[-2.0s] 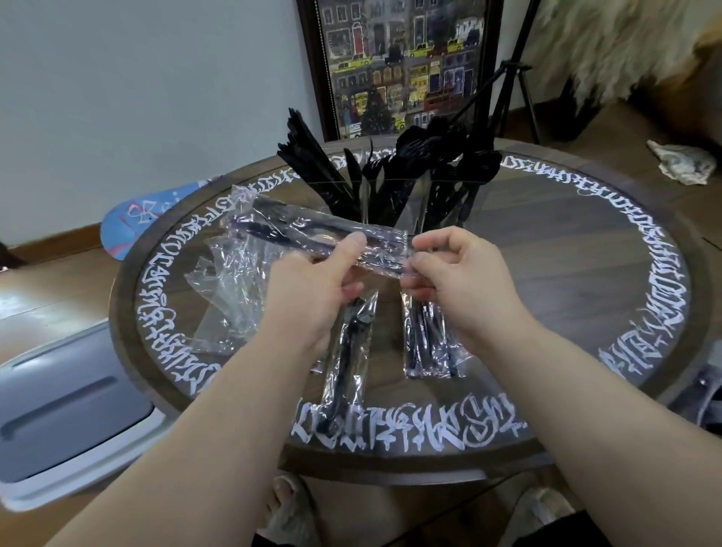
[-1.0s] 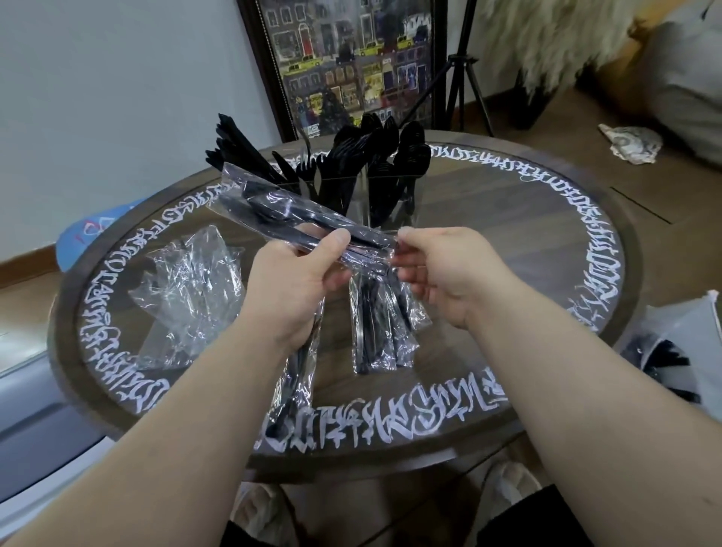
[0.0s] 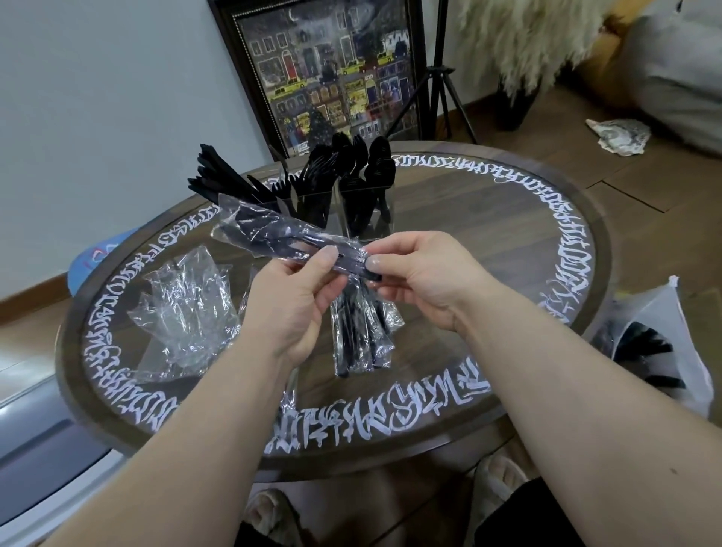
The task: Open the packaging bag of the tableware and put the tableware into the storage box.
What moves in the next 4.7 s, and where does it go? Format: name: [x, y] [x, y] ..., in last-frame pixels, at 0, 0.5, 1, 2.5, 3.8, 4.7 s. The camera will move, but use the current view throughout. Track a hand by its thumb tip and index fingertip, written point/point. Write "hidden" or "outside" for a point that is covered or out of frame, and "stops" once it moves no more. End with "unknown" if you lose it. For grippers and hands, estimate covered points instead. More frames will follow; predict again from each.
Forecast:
clear plastic cutlery bag: [291, 237] [269, 237] [158, 243] hidden hidden hidden
black plastic knife: hidden hidden [282, 267] [270, 258] [196, 131] hidden
black plastic fork: hidden hidden [285, 249] [282, 250] [319, 223] [331, 233]
black plastic spoon: hidden hidden [292, 252] [286, 254] [319, 225] [333, 231]
left hand: [332, 246]/[334, 243] [264, 232]/[275, 232] [161, 245]/[165, 249] [268, 237]/[271, 241] [195, 120]/[201, 106] [268, 182]/[248, 146]
right hand: [364, 265]/[358, 257] [356, 260]/[348, 250] [346, 262]/[337, 255] [325, 292]/[320, 286] [323, 194]/[312, 192] [331, 200]/[325, 197]

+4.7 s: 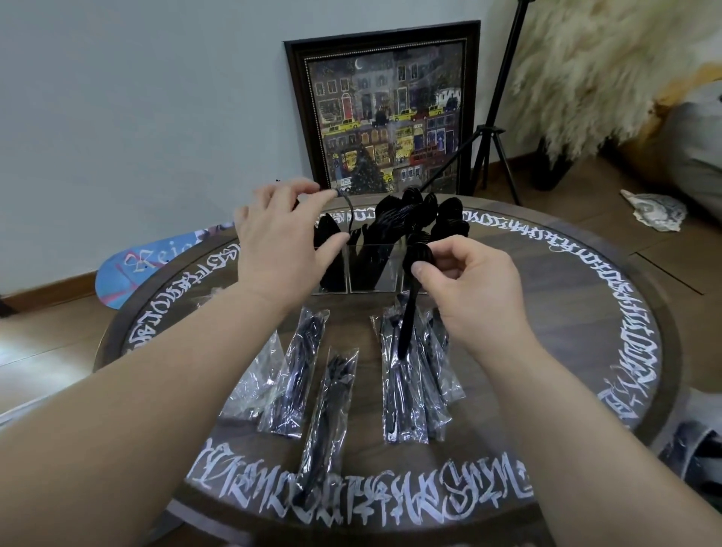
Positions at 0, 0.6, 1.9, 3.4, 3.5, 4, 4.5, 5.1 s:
black plastic fork: [411, 295] [404, 292] [388, 236] hidden hidden hidden hidden hidden
black plastic spoon: [412, 293] [411, 294] [427, 285] [428, 224] [429, 231] hidden hidden hidden
clear plastic cutlery bag: [440, 355] [440, 355] [440, 355] [444, 350] [445, 352] [453, 318] [424, 310] [366, 295]
left hand: [347, 232]/[331, 194] [398, 261]/[401, 263] [398, 209]/[399, 204] [423, 220]/[424, 194] [426, 233]/[418, 195] [420, 302]/[401, 255] [403, 303]/[408, 314] [385, 303]/[380, 289]
right hand: [413, 261]/[413, 261] [413, 268]/[415, 266] [442, 256]/[452, 259] [432, 356]/[452, 359] [439, 354]/[452, 365] [477, 319]/[477, 326] [446, 328]/[447, 318] [422, 330]/[413, 317]

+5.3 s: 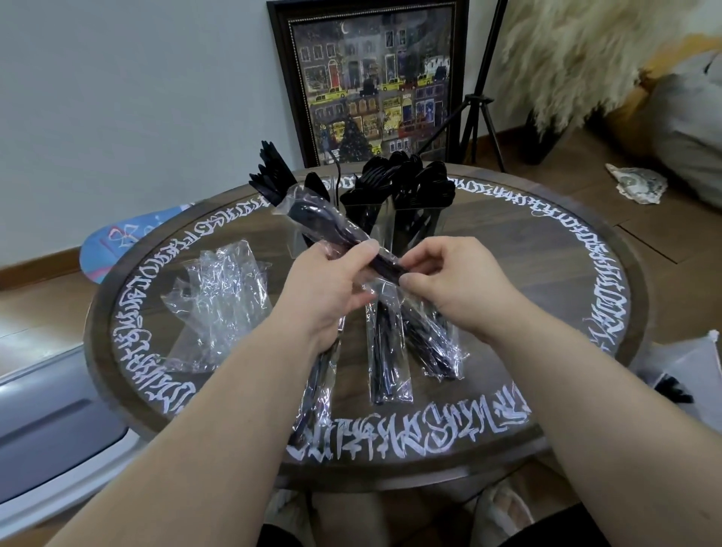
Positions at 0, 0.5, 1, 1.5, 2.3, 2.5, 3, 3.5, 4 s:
clear plastic cutlery bag: [341, 235] [321, 239] [317, 240] [309, 219] [315, 232] [309, 234] [309, 227] [311, 232] [322, 234]
left hand: [377, 246]/[371, 248] [357, 248]/[351, 251] [354, 245]/[351, 262] [360, 231]/[361, 235] [357, 239]/[357, 252] [342, 236]/[336, 250] [353, 235]/[347, 242] [364, 242]/[361, 249] [334, 226]/[327, 231]
right hand: [401, 280]/[398, 272] [383, 270]/[382, 274] [373, 262]/[370, 269] [386, 228]/[399, 265] [383, 266]/[390, 261] [403, 265]/[400, 259] [394, 261]/[382, 257] [388, 246]/[389, 248] [393, 250]/[390, 250]

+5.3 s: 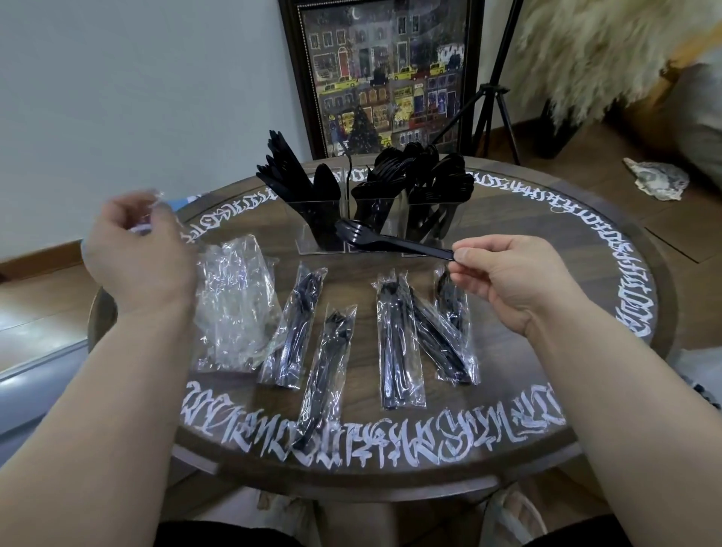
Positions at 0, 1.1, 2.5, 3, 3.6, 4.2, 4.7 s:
clear plastic cutlery bag: [152, 214] [217, 284] hidden hidden hidden hidden hidden
black plastic knife: [400, 246] [384, 248] [426, 251] [404, 233] [415, 229] [391, 243] [365, 198]
black plastic fork: [395, 242] [382, 245] [426, 249] [404, 230] [416, 229] [404, 250] [382, 242]
black plastic spoon: [398, 245] [384, 248] [427, 249] [407, 226] [418, 232] [416, 253] [409, 251]
left hand: [154, 204]/[162, 193] [338, 227]/[325, 217] [265, 134]/[282, 120] [357, 150]/[376, 143] [398, 181]/[416, 180] [392, 204]/[405, 180] [369, 182]/[380, 168]
right hand: [453, 255]/[452, 252] [436, 267]/[439, 260] [438, 204]/[438, 206] [411, 193]/[401, 191] [411, 201]/[403, 184] [397, 214]/[386, 213] [409, 212]/[397, 213]

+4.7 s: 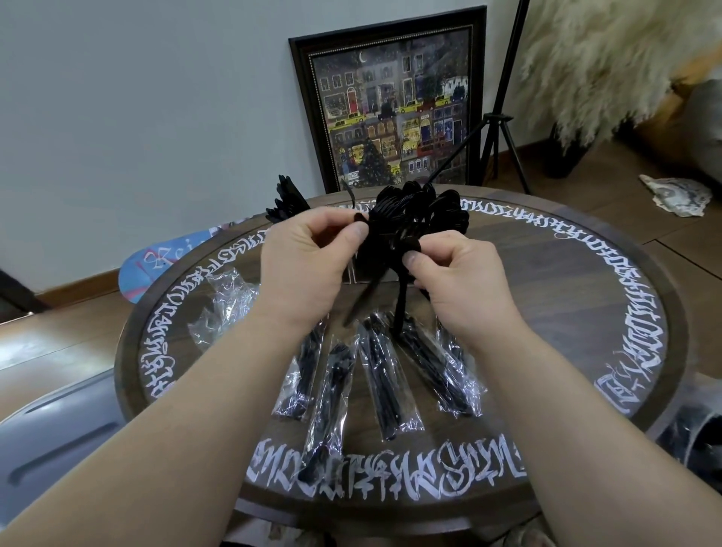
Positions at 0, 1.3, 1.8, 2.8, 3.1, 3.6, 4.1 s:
black plastic knife: [359, 242] [311, 222] hidden hidden hidden hidden hidden
black plastic fork: [378, 280] [378, 256] [392, 238] [363, 222] hidden hidden hidden
black plastic spoon: [403, 288] [408, 275] [402, 283] [436, 260] [435, 268] [412, 194] [441, 208]
left hand: [363, 227]/[370, 216] [299, 203]/[306, 189] [384, 242]/[399, 236] [355, 198]/[361, 194] [375, 213]/[381, 192] [414, 163]/[420, 163] [428, 190]/[434, 184]
right hand: [402, 252]/[390, 254] [407, 241]/[396, 237] [400, 253]/[385, 247] [449, 230]/[434, 215] [452, 233]/[455, 230] [463, 233]/[462, 227] [493, 236]/[495, 235]

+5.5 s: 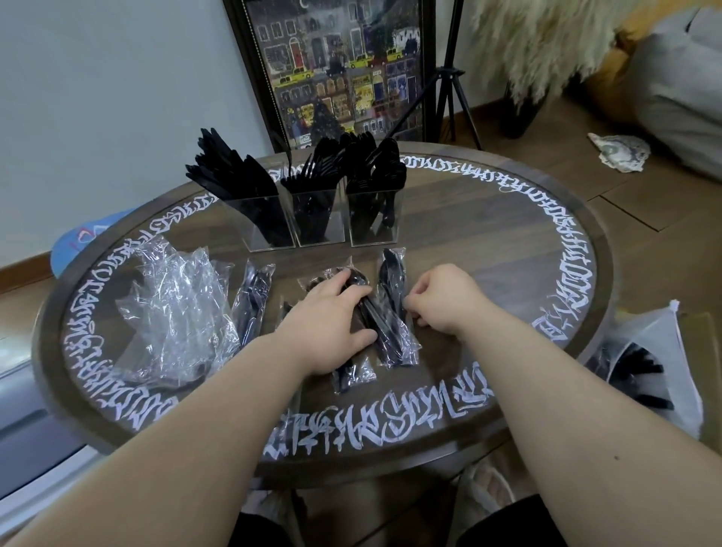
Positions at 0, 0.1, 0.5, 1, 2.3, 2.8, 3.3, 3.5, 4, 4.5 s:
clear bag of black cutlery: [394, 291] [395, 292] [416, 280] [402, 250] [253, 250] [247, 247] [265, 248] [263, 242] [249, 248] [264, 227]
left hand: [377, 328]/[370, 277] [379, 328]/[373, 276] [381, 325]/[381, 276] [371, 262]/[371, 247] [300, 272]/[287, 271] [297, 246]/[293, 257] [311, 256]/[319, 267] [312, 255]/[320, 261] [300, 249]/[299, 263] [316, 250]/[325, 250]
right hand: [405, 301]/[409, 311] [400, 301]/[407, 309] [428, 283]/[425, 290] [411, 254]/[407, 256] [305, 301]/[315, 279] [317, 277]/[315, 273] [344, 257]/[329, 254] [336, 265]/[327, 270] [323, 256]/[320, 260] [329, 244]/[329, 270]

